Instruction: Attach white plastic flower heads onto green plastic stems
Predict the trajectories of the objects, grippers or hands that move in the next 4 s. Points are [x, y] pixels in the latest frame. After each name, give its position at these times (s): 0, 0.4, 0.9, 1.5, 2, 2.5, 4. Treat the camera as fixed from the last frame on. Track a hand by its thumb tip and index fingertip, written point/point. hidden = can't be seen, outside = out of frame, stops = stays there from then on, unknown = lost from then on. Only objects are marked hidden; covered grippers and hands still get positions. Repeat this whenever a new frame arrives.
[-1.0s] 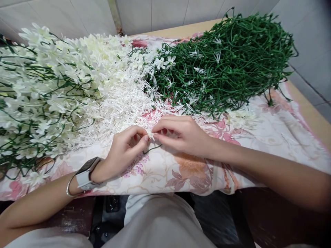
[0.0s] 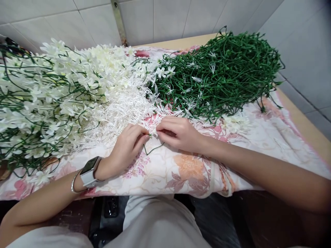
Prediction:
green plastic stem: [152, 150] [151, 150] [152, 150] [154, 151] [154, 155] [155, 154] [159, 164]
left hand: [148, 137]/[149, 137] [148, 136]/[148, 137] [149, 137]/[150, 136] [149, 137]/[152, 136] [150, 140]/[152, 141] [151, 140]/[152, 141] [153, 144]/[148, 153]

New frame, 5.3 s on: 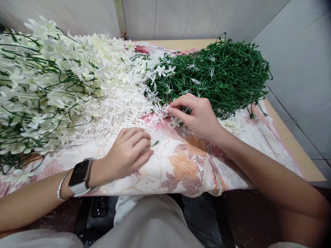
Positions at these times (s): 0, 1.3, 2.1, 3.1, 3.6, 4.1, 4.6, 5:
white plastic flower head: [175, 122] [154, 136] [148, 131] [149, 132] [149, 132] [150, 131] [148, 131] [148, 129]
white plastic stamen piece: hidden hidden [165, 113] [168, 106] [163, 111] [158, 117] [151, 123] [152, 123]
left hand: [150, 150]/[151, 148] [151, 143]/[151, 138] [143, 134]/[143, 136] [143, 135]/[144, 138] [143, 135]/[144, 137] [143, 134]/[143, 137] [141, 134]/[143, 137] [142, 131]/[142, 134]
right hand: [170, 109]/[170, 113] [157, 135]/[157, 133] [170, 113]/[169, 115] [176, 107]/[171, 111] [164, 136]/[157, 137] [159, 237]/[138, 212] [161, 127]/[160, 125] [155, 128]/[155, 127]

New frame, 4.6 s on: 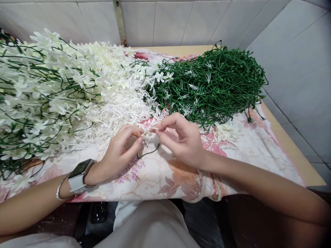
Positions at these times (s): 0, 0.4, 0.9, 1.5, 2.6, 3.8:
green plastic stem: [147, 154] [147, 153] [147, 153] [147, 153] [146, 153] [148, 135]
white plastic flower head: [147, 136] [147, 134] [147, 138] [147, 136] [147, 136] [161, 133]
white plastic stamen piece: [150, 130] [150, 129] [148, 132] [147, 131] [148, 133] [163, 131]
left hand: [140, 140]/[142, 142] [141, 137]/[141, 139] [144, 139]/[144, 143] [144, 141]/[144, 144] [142, 138]/[142, 138] [142, 139]/[148, 136]
right hand: [159, 133]/[159, 131] [154, 134]/[154, 133] [154, 133]/[152, 136] [153, 136]/[152, 138] [152, 137]/[150, 137] [165, 135]/[166, 135]

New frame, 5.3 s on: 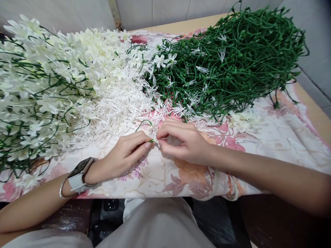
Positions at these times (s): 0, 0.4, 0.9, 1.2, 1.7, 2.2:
green plastic stem: [141, 125] [141, 124] [141, 125] [140, 126] [140, 127] [141, 135]
left hand: [151, 145]/[153, 149] [151, 146]/[149, 153] [151, 145]/[148, 154] [151, 146]/[149, 154] [151, 146]/[148, 155] [150, 157]/[153, 153]
right hand: [161, 139]/[161, 144] [159, 139]/[157, 143] [158, 141]/[156, 145] [157, 142]/[156, 146] [157, 142]/[156, 148] [186, 94]/[185, 103]

